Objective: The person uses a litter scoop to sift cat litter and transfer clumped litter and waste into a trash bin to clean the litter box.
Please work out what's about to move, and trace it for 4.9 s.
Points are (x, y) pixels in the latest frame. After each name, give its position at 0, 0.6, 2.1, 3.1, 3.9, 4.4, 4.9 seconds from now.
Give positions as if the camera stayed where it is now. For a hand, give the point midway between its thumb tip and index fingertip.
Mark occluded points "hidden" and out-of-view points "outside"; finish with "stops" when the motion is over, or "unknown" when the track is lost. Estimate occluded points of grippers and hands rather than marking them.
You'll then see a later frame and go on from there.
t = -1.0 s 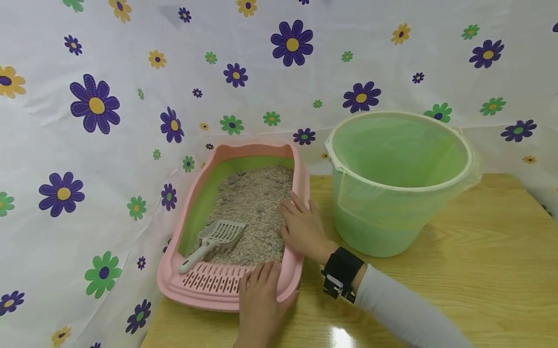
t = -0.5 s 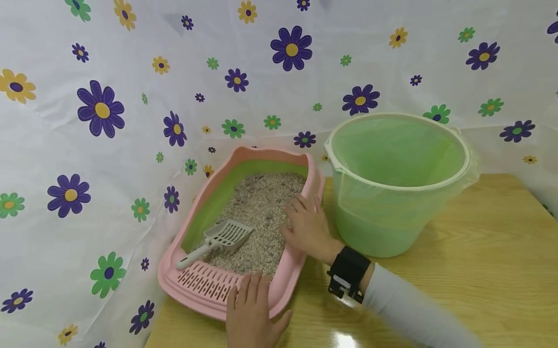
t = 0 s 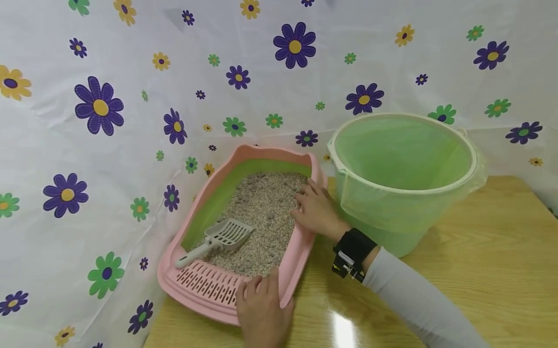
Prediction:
pink and green litter box: (248, 232) (271, 217) (275, 216) (285, 222) stops
white slotted litter scoop: (220, 239) (220, 239) (220, 239) (220, 239) (267, 202) (279, 195) (318, 201)
green plastic bucket with liner: (399, 184) (442, 197) (458, 199) (469, 204) (471, 196) stops
left hand: (275, 276) (253, 275) (236, 262) (233, 199) (238, 191) (252, 190) (288, 198)
right hand: (288, 208) (296, 210) (321, 232) (458, 213) (471, 210) (469, 212) (467, 215)

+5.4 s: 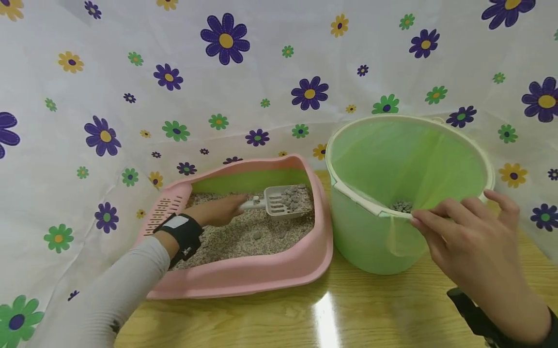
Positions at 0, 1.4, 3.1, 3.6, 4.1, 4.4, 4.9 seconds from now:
white slotted litter scoop: (273, 201) (232, 203) hidden (216, 175) (231, 238) (265, 229) (241, 198)
left hand: (239, 205) (201, 214) unknown

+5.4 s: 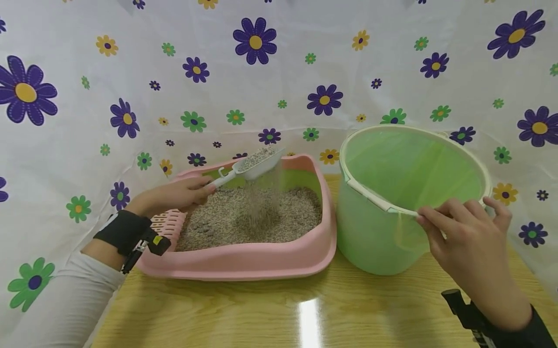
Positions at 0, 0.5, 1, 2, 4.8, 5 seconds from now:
white slotted litter scoop: (247, 169) (239, 164) (246, 185) (241, 172) hidden (284, 217)
left hand: (211, 192) (202, 182) (208, 201) (207, 194) unknown

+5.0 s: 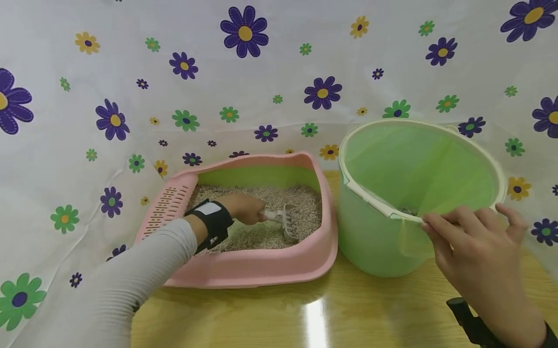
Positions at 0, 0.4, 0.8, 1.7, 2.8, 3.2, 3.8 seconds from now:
white slotted litter scoop: (282, 218) (274, 218) (264, 185) (259, 154) (246, 169) (227, 153) (238, 160)
left hand: (254, 217) (244, 215) (229, 198) (229, 173) (215, 192) (190, 176) (207, 192)

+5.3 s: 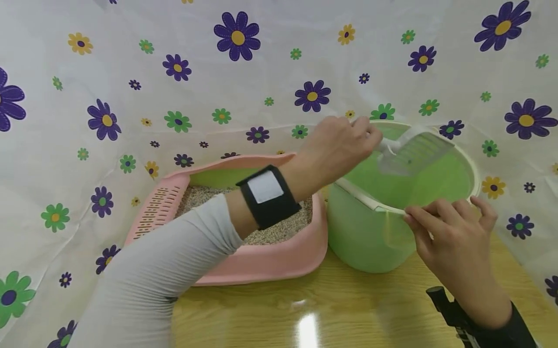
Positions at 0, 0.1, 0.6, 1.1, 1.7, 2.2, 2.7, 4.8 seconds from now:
white slotted litter scoop: (405, 151) (391, 137) (226, 190) (265, 191) (274, 202) (237, 175) (230, 164) hidden
left hand: (340, 137) (322, 133) (196, 193) (235, 187) (244, 196) (204, 192) (196, 180) unknown

